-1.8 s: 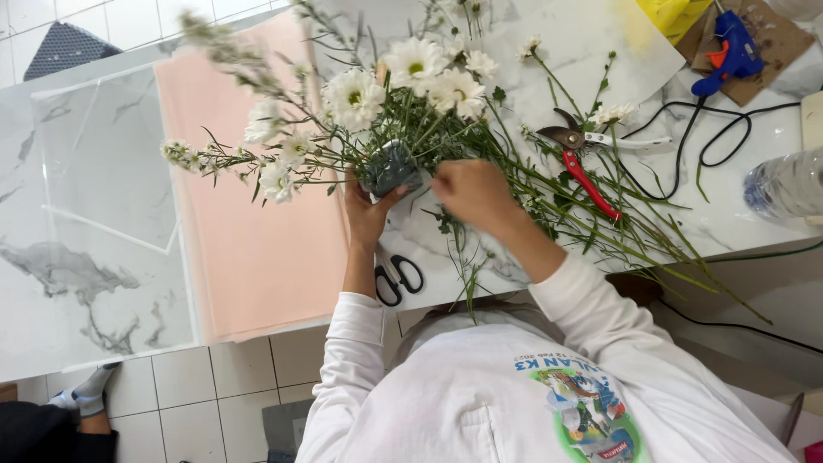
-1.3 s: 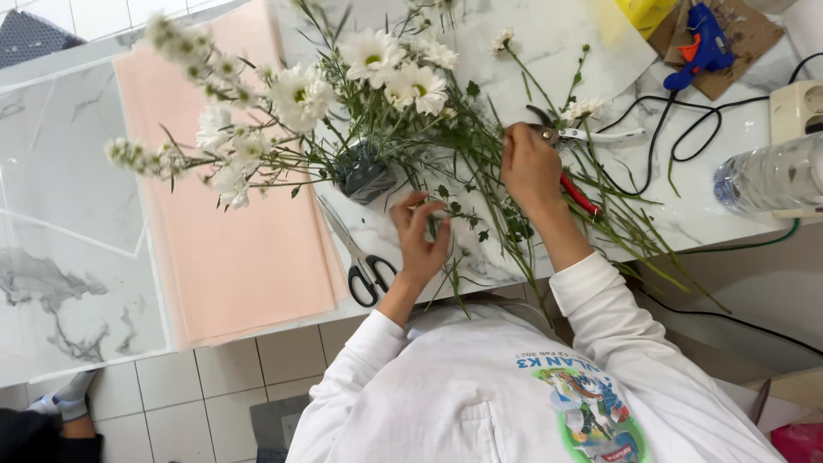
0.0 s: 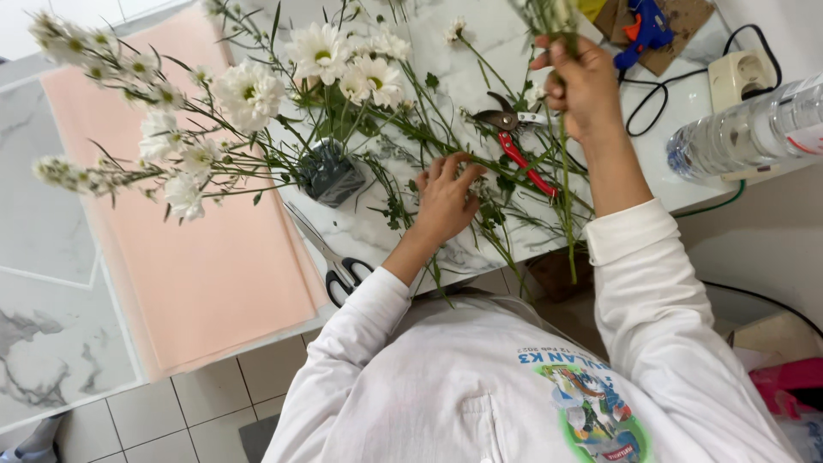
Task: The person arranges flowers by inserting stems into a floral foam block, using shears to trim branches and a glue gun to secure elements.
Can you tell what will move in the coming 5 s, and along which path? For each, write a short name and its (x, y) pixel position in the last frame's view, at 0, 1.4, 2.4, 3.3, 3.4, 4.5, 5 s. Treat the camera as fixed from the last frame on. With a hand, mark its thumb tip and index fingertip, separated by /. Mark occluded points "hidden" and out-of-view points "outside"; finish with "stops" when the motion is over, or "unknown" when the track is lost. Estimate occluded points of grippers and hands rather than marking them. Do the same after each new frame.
white daisy sprig: hidden hidden (398, 90) (414, 81) (420, 84) (452, 78) (431, 59)
long green stem with tiny white buds: (562, 84) (584, 148) stops
green stem with tiny white buds: hidden (449, 98) (506, 91) (515, 75) stops
leafy stem with small white blooms: (444, 148) (442, 162) (436, 186) (460, 193) (459, 193) (472, 202) (463, 188)
left hand: (468, 193)/(483, 173) (455, 190)/(458, 179) (404, 148)/(417, 147) (452, 174)/(449, 164) (453, 162)/(454, 158) (468, 155)/(464, 162) (455, 135)/(453, 141)
right hand: (549, 47)/(541, 47) (481, 138)/(473, 137) (520, 137)/(509, 130) (457, 163)/(459, 161) (463, 166)/(465, 164) (469, 194)/(469, 201) (505, 137)/(514, 112)

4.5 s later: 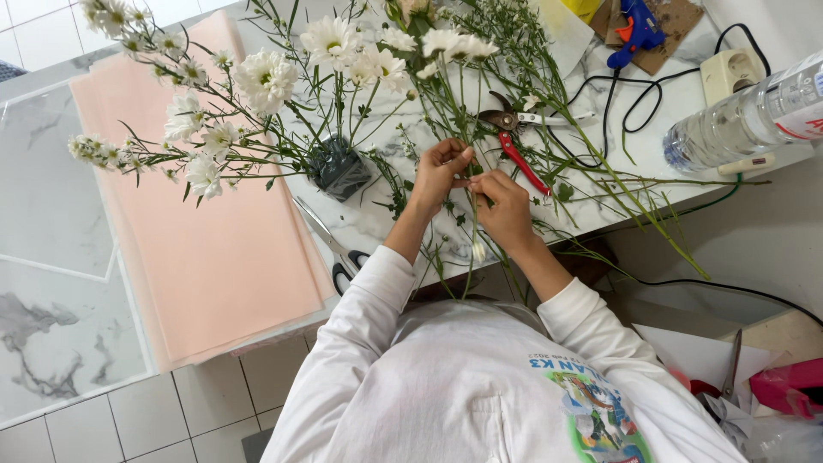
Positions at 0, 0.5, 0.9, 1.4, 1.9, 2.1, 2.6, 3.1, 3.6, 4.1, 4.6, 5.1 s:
red and white pruning shears: (516, 132) (522, 135) (522, 136) (519, 135) (509, 175) (510, 176) (515, 138) (500, 132) stops
white daisy sprig: (454, 75) (434, 57) (429, 44) (429, 50) (422, 38) (421, 39) (452, 40) (442, 61) (455, 66) (438, 54) (471, 79) (502, 94)
leafy stem with small white blooms: (475, 193) (466, 180) (469, 178) (473, 176) (470, 166) (468, 165) (478, 186) hidden hidden hidden hidden hidden
left hand: (471, 149)/(467, 156) (457, 129)/(456, 135) (456, 118)/(454, 123) (456, 120)/(454, 126) (452, 104)/(450, 109) (448, 102)/(447, 108) (466, 127)/(466, 130) (459, 141)/(459, 149) (459, 149)/(459, 157) (454, 137)/(455, 145) (464, 163)/(460, 168) (466, 161)/(454, 142)
right hand: (471, 185)/(472, 192) (506, 130)/(514, 107) (522, 157)/(541, 123) (519, 150)/(499, 139) (512, 166)/(488, 189) (509, 170)/(503, 187) (490, 164)/(530, 125) (467, 158)/(470, 165) (452, 148)/(453, 143) (456, 170)/(462, 179) (454, 159)/(461, 155) (469, 157)/(477, 166)

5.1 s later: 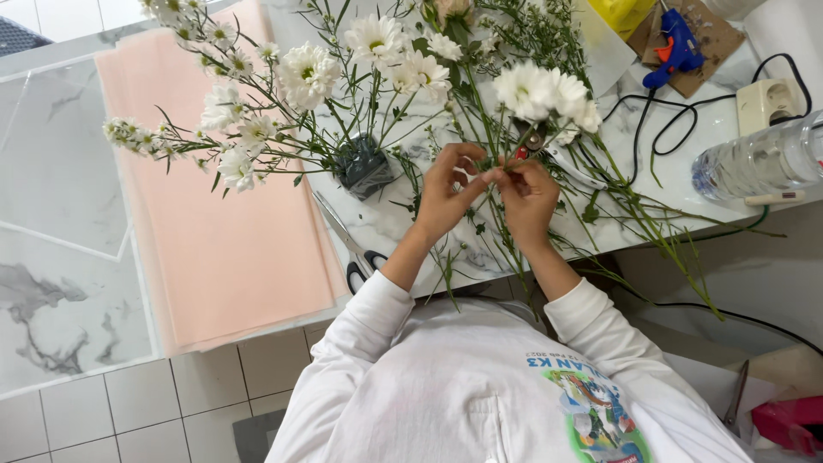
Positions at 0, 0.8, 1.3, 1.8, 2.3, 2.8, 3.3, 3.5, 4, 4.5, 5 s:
floral foam block with white flowers: (361, 166) (361, 166) (355, 169) (370, 162) (386, 158) (385, 154) (388, 156) (385, 159) (389, 150) stops
white daisy sprig: (538, 107) (440, 176) (410, 141) (353, 98) (366, 83) (323, 78) (316, 103) (323, 106) (334, 170) (375, 161) (358, 156)
left hand: (494, 172)/(483, 151) (413, 206)/(397, 174) (379, 190)/(312, 145) (394, 173)/(372, 142) (407, 169)/(391, 140) (403, 164)/(379, 130) (404, 161)/(380, 124) (403, 166)/(380, 130) (406, 221)/(377, 190) (413, 187)/(410, 179) (431, 168)/(436, 172)
right hand: (496, 167)/(502, 176) (469, 181)/(465, 185) (421, 168)/(443, 176) (382, 157)/(384, 156) (390, 148)/(397, 151) (376, 133)/(374, 126) (381, 129)/(369, 119) (379, 136)/(368, 132) (407, 193)/(398, 192) (432, 187)/(419, 179) (507, 196)/(551, 139)

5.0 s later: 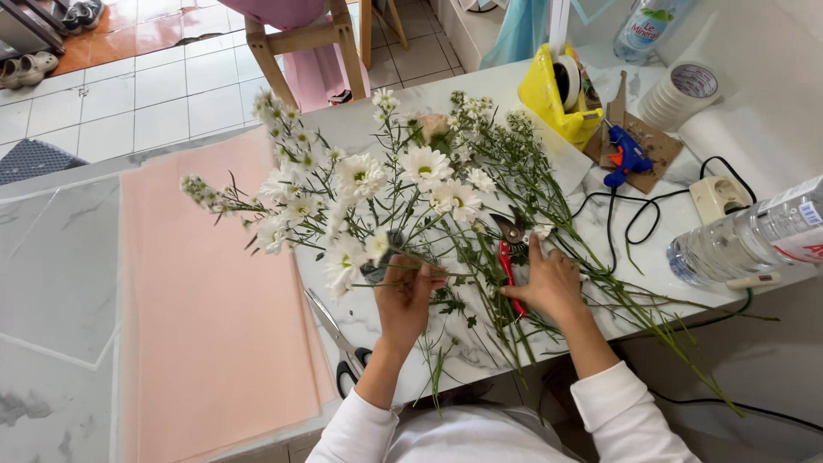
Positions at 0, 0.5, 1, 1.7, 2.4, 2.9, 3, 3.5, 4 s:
red and white pruning shears: (517, 251) (529, 285) (505, 288) (510, 244) (497, 246) stops
white daisy sprig: (356, 257) (325, 258) (327, 257) (370, 265) (447, 267) (354, 202) (349, 205) (298, 224) (292, 229)
left hand: (424, 267)/(429, 270) (397, 263)/(404, 262) (397, 266)/(402, 267) (424, 280)/(423, 287) (382, 287)/(331, 256) (396, 264)/(375, 241) (395, 263)/(371, 237) (392, 265)/(372, 240) (393, 264)/(373, 246)
right hand: (499, 290)/(534, 238) (544, 317)/(522, 309) (513, 311)/(516, 323) (493, 262)/(519, 227) (409, 274)/(416, 283) (373, 244)/(368, 239) (371, 244)/(365, 239) (367, 248)/(360, 246) (357, 253)/(353, 248)

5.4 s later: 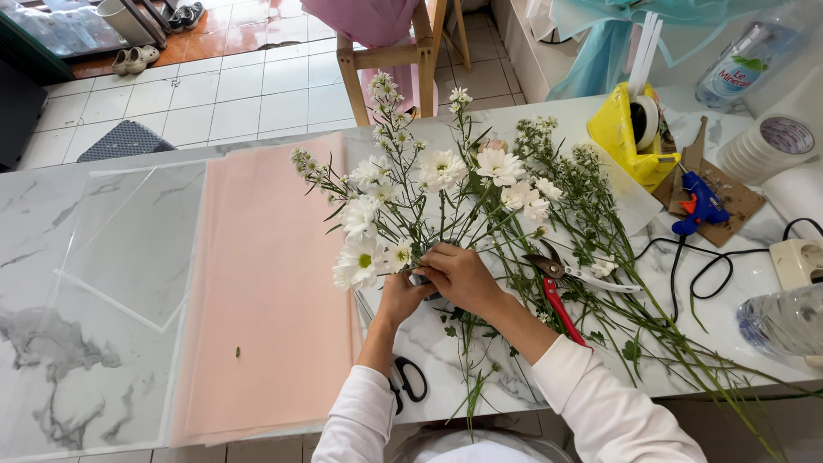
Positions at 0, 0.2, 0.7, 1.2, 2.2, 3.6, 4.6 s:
white daisy sprig: (369, 251) (372, 253) (421, 191) (403, 194) (407, 217) (399, 237) (391, 234)
left hand: (437, 285)/(425, 260) (427, 304)/(430, 274) (446, 284)/(424, 247) (444, 286)/(424, 249) (447, 291)/(424, 252) (451, 288)/(430, 252) (444, 281)/(430, 256)
right hand: (420, 266)/(418, 264) (416, 266)/(416, 266) (435, 241)/(429, 245) (431, 243)/(430, 245) (437, 255)/(439, 260) (439, 260)/(435, 261) (435, 254)/(431, 252)

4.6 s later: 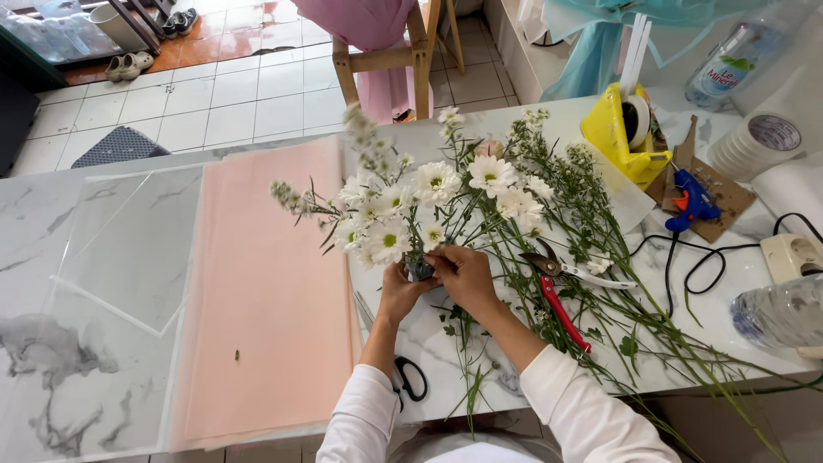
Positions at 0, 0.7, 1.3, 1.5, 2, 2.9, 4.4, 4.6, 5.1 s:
floral foam block with white flowers: (419, 265) (428, 265) (432, 257) (418, 250) stops
red and white pruning shears: (556, 278) (556, 278) (556, 278) (556, 278) (560, 275) (582, 252) (567, 281) (556, 280) (553, 286)
white daisy sprig: (390, 234) (390, 230) (384, 226) (366, 227) (370, 221) stops
leafy stem with small white blooms: hidden hidden hidden hidden (520, 285) (495, 248) (515, 219) (516, 210) (506, 197)
left hand: (442, 280)/(429, 256) (413, 263)/(361, 240) (443, 278)/(413, 238) (430, 272)/(399, 233) (434, 288)/(413, 282) (493, 228)/(494, 235) (526, 229)/(536, 220) (526, 229)/(538, 223) (518, 224)/(527, 230)
right hand: (433, 253)/(430, 251) (444, 252)/(442, 244) (472, 279)/(461, 272) (493, 290)/(485, 285) (538, 309)/(562, 256) (568, 280)/(596, 254) (589, 264)/(538, 286) (578, 266)/(528, 285) (575, 274)/(530, 291)

